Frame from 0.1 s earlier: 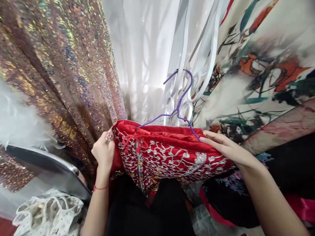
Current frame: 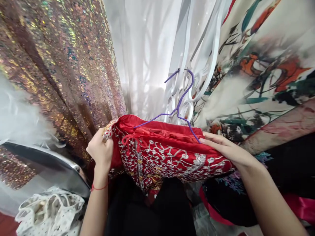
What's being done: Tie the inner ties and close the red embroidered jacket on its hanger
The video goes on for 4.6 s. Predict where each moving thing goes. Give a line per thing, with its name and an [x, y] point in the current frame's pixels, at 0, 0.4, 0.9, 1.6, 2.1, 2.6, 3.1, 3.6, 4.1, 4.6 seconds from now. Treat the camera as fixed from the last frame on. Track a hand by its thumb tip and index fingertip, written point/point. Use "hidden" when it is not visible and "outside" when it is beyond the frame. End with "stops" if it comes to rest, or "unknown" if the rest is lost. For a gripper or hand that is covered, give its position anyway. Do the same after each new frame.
red and gold embroidered jacket: [116, 144] [121, 134] [141, 135] [150, 139] [160, 141] [157, 144] [169, 151] [164, 159] [174, 168] [166, 161]
left hand: [105, 136]/[109, 132] [112, 130]/[114, 126] [141, 154]/[137, 155] [212, 134]/[214, 135] [212, 154]/[202, 150] [194, 167]/[196, 165] [191, 194]/[198, 172] [189, 176]/[187, 168] [183, 161]/[181, 150] [175, 184]/[169, 178]
right hand: [197, 139]/[189, 136] [197, 143]/[188, 141] [234, 136]/[229, 132] [218, 157]/[211, 153] [277, 162]/[266, 158] [240, 184]/[235, 184] [206, 195]/[200, 193] [221, 144]/[219, 138] [239, 146]/[234, 150] [215, 178]/[223, 164]

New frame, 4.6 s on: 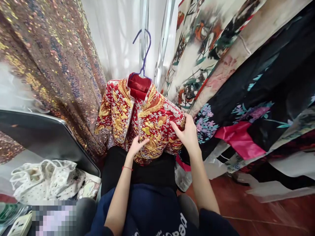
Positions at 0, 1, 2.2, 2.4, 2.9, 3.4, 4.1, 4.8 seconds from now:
red and gold embroidered jacket: [142, 121] [140, 120] [142, 119] [143, 117] [145, 110] [144, 113] stops
left hand: [150, 139]/[147, 138] [133, 138]/[129, 136] [140, 143]/[139, 144] [134, 147]/[134, 147] [134, 149]/[136, 149] [136, 150]/[139, 150] [141, 152]/[140, 151] [141, 153]/[141, 152]
right hand: [172, 123]/[179, 114] [164, 133]/[163, 128] [140, 143]/[138, 142] [136, 150]/[136, 149] [147, 150]/[146, 150] [146, 150]/[145, 150] [144, 151]/[142, 151] [143, 152]/[141, 152]

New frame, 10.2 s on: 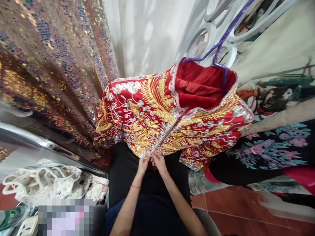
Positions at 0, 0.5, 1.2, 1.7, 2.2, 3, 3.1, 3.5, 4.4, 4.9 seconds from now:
red and gold embroidered jacket: [168, 121] [166, 124] [172, 124] [175, 121] [185, 122] [183, 122] [183, 123] [185, 123] [182, 121] [189, 118]
left hand: [151, 155]/[151, 155] [151, 152]/[151, 153] [157, 144]/[157, 148] [158, 145]/[159, 149] [179, 112]/[179, 104] [182, 110]/[177, 102] [180, 111]/[173, 109] [181, 110]/[175, 112] [167, 100]/[182, 82] [171, 67]/[162, 68]
right hand: [151, 152]/[151, 157] [156, 147]/[154, 150] [163, 143]/[160, 148] [179, 117]/[175, 120] [178, 117]/[173, 123] [175, 117]/[169, 120] [174, 117]/[168, 120] [177, 123]/[171, 121] [189, 117]/[189, 117] [231, 86]/[232, 88]

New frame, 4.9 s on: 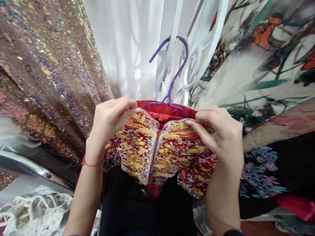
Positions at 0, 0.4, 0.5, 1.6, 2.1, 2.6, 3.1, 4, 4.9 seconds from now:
left hand: [140, 110]/[136, 110] [125, 120]/[123, 113] [122, 119]/[120, 116] [121, 120]/[116, 122] [120, 121]/[116, 125] [121, 127]/[117, 129] [132, 127]/[122, 119] [154, 147]/[148, 156] [150, 163]/[148, 169]
right hand: [186, 121]/[188, 122] [190, 134]/[196, 125] [193, 134]/[196, 131] [187, 127]/[198, 130] [188, 126]/[194, 128] [184, 135]/[194, 129] [157, 139]/[157, 148] [153, 155]/[154, 162] [149, 167]/[151, 177]

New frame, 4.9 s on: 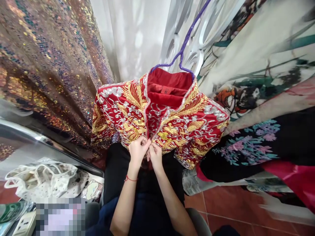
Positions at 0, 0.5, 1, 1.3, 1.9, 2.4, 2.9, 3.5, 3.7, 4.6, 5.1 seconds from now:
red and gold embroidered jacket: [158, 121] [156, 124] [159, 130] [160, 141] [158, 139] [174, 142] [185, 153] [195, 168] [209, 177] [206, 210] outside
left hand: [149, 139]/[147, 144] [142, 144]/[141, 147] [130, 146]/[127, 153] [141, 135]/[131, 135] [131, 119]/[119, 107] [105, 80]/[71, 47] [164, 112]/[170, 89] [202, 132]/[195, 107] [199, 138]/[191, 107] [182, 217]/[176, 188] [141, 228]/[146, 229]
right hand: [148, 142]/[150, 151] [143, 152]/[144, 149] [140, 153]/[140, 148] [182, 101]/[179, 99] [173, 95]/[178, 95] [179, 96]/[182, 97] [179, 101]/[182, 104] [210, 127]/[200, 129] [246, 141]/[228, 146] [178, 217]/[171, 200] [231, 165]/[219, 148]

